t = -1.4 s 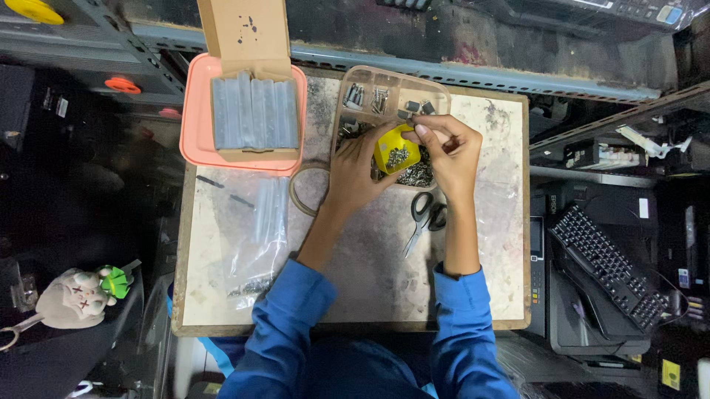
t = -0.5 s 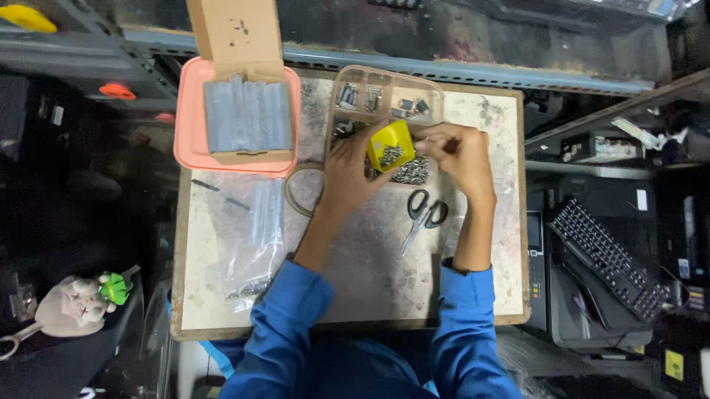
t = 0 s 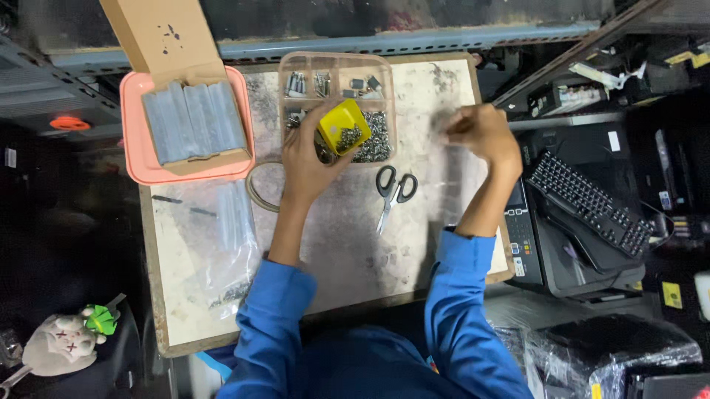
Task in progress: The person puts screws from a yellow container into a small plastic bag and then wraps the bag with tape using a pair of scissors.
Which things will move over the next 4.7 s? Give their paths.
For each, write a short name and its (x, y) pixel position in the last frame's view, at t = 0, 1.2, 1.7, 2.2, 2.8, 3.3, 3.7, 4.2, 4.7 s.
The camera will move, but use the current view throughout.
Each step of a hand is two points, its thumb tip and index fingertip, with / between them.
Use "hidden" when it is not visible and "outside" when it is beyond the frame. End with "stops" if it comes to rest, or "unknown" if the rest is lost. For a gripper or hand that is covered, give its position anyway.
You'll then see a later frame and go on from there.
small yellow container: (344, 126) (356, 239) (356, 239) (356, 234) (365, 226) (396, 226) (396, 226) (393, 244) (393, 255)
small clear plastic bag: (449, 155) (421, 246) (337, 314) (329, 290) (272, 292) (297, 228) (293, 219) (299, 302) (291, 281)
bunch of small screws: (348, 139) (360, 249) (360, 249) (361, 241) (369, 233) (400, 231) (401, 231) (397, 245) (400, 254)
left hand: (360, 146)/(327, 104) (370, 271)/(340, 223) (339, 311)/(333, 289) (340, 281)/(327, 275) (283, 330)/(281, 326) (314, 260)/(318, 238) (313, 248)/(314, 250) (266, 321)/(265, 322) (282, 295)/(289, 294)
right hand: (444, 145)/(443, 130) (438, 239)/(430, 238) (344, 284)/(351, 281) (347, 247)/(383, 208) (360, 245)/(393, 212) (393, 240)/(426, 215) (393, 241)/(426, 215) (394, 265)/(429, 223) (391, 280)/(427, 230)

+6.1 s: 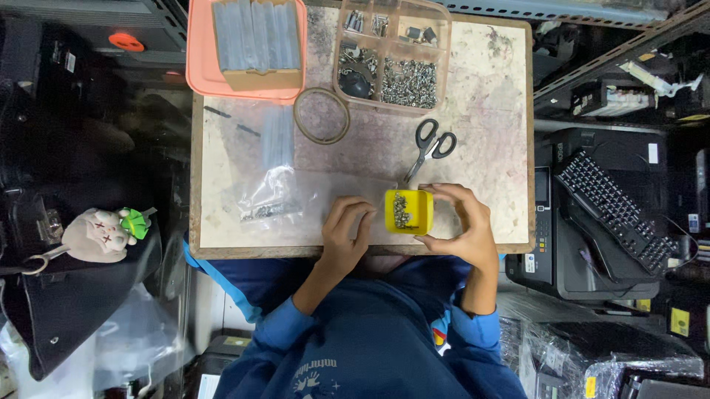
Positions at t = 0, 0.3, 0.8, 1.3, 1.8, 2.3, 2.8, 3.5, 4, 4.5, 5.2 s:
small yellow container: (407, 212) (399, 210) (392, 206) (388, 203) (383, 202) (398, 185) (449, 180) (467, 163) stops
small clear plastic bag: (346, 197) (337, 197) (342, 201) (352, 204) (355, 205) (356, 202) (374, 196) (395, 194) (404, 172) (395, 190) (398, 198)
bunch of small screws: (402, 212) (393, 211) (388, 208) (386, 204) (375, 206) (364, 208) (364, 208) (385, 212) (401, 215) (417, 218) (403, 221)
left hand: (370, 209)/(375, 210) (367, 206)/(372, 206) (387, 237)/(376, 188) (386, 225)/(375, 174) (389, 220)/(354, 172) (388, 231)/(344, 166) (371, 187)/(373, 156) (410, 174)/(407, 178) (368, 162)/(376, 149) (383, 184)/(387, 175) (375, 195)/(383, 186)
right hand: (413, 237)/(434, 187) (405, 234)/(422, 188) (396, 226)/(408, 183) (395, 223)/(397, 184) (384, 220)/(364, 182) (397, 220)/(411, 155) (442, 204)/(496, 165) (495, 196)/(521, 182) (409, 210)/(416, 203) (444, 222)/(447, 206) (432, 213)/(430, 214)

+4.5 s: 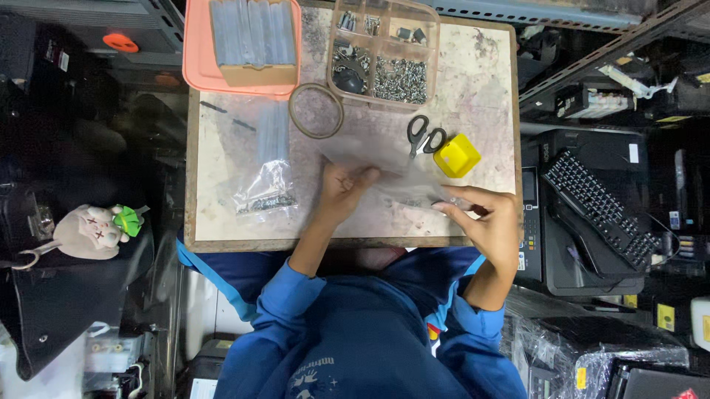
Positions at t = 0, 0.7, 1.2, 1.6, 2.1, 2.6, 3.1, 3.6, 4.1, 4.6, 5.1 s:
small clear plastic bag: (390, 177) (394, 183) (372, 175) (364, 168) (368, 172) (364, 169) (364, 168) (366, 169) (362, 167) stops
bunch of small screws: (413, 201) (400, 201) (373, 213) (379, 215) (372, 223) (373, 219) (372, 216) (371, 209) (367, 205) (365, 207) (361, 203)
left hand: (378, 172)/(383, 164) (371, 180)/(380, 171) (354, 141)/(332, 103) (381, 227)/(382, 203) (359, 235)/(361, 219) (358, 218)/(359, 222) (354, 227)/(358, 223) (347, 219)/(345, 216) (348, 217)/(351, 212) (348, 221)/(352, 213) (350, 214)/(350, 207)
right hand: (438, 207)/(441, 190) (427, 198)/(425, 198) (404, 193)/(408, 177) (386, 212)/(381, 201) (384, 230)/(382, 217) (390, 221)/(387, 224) (390, 216)/(388, 215) (395, 205)/(400, 208) (393, 206)/(391, 203) (385, 207)/(382, 204) (378, 203)/(372, 196)

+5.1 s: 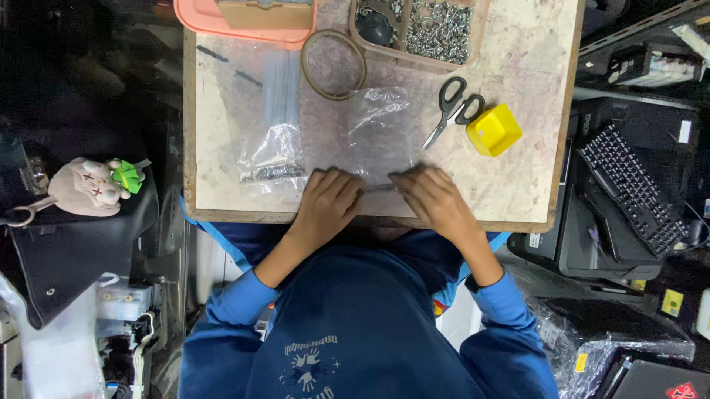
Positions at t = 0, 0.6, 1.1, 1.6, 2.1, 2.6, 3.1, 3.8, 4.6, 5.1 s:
small clear plastic bag: (379, 140) (382, 143) (386, 143) (387, 148) (386, 149) (387, 148) (370, 164) (383, 157) (392, 159) (392, 157)
bunch of small screws: (378, 187) (383, 180) (387, 179) (387, 174) (386, 173) (387, 167) (385, 168) (382, 168) (393, 170) (391, 169)
left hand: (364, 194)/(364, 185) (354, 190)/(359, 182) (353, 191)/(364, 180) (359, 172)/(349, 175) (358, 185)/(367, 171) (360, 176)/(352, 173) (390, 146)/(404, 131) (379, 138)/(387, 131) (381, 188)/(383, 178) (361, 184)/(365, 168)
right hand: (397, 186)/(391, 178) (405, 181)/(402, 173) (402, 179)/(407, 176) (414, 172)/(417, 150) (407, 180)/(403, 163) (417, 165)/(420, 140) (372, 164)/(377, 167) (411, 161)/(403, 159) (403, 179)/(400, 170) (417, 173)/(418, 165)

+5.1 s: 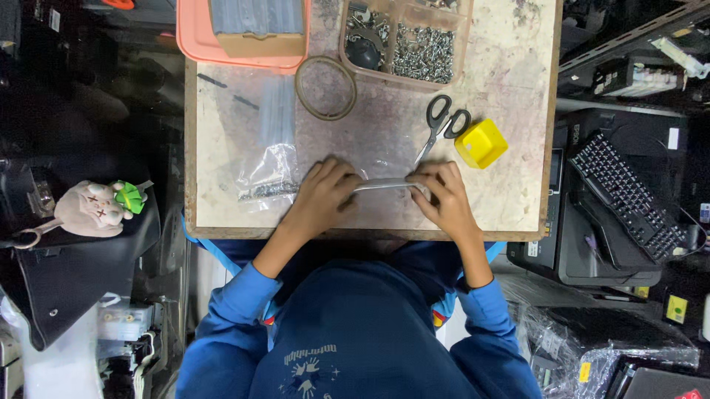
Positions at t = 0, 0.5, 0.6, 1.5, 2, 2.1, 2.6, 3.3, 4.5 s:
small clear plastic bag: (384, 172) (382, 166) (383, 167) (383, 166) (386, 162) (387, 162) (384, 158) (384, 156) (390, 151)
left hand: (355, 198)/(359, 184) (356, 182)/(351, 181) (356, 178)/(351, 179) (355, 183)/(356, 174) (362, 163)/(352, 165) (363, 161)/(350, 157) (362, 166)/(367, 157) (377, 145)/(377, 141) (379, 159)/(373, 157)
right hand: (409, 187)/(409, 179) (414, 169)/(418, 171) (413, 168)/(420, 172) (410, 174)/(403, 165) (412, 163)/(412, 147) (412, 162)/(414, 148) (404, 162)/(400, 154) (394, 165)/(401, 158) (435, 97)/(451, 66)

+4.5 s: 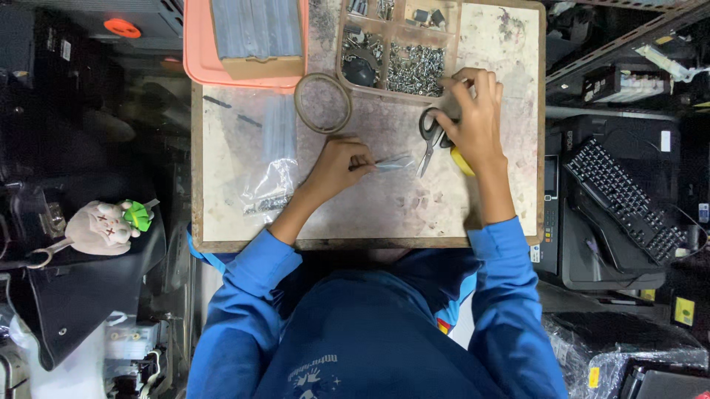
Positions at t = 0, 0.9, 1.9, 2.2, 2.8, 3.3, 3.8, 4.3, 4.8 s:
right hand: (429, 111)/(442, 81) (425, 111)/(442, 86) (431, 97)/(436, 96) (435, 100)/(436, 103) (431, 99)/(432, 90) (431, 101)/(432, 103) (421, 131)/(424, 134) (393, 159)/(392, 160) (392, 164)/(391, 158)

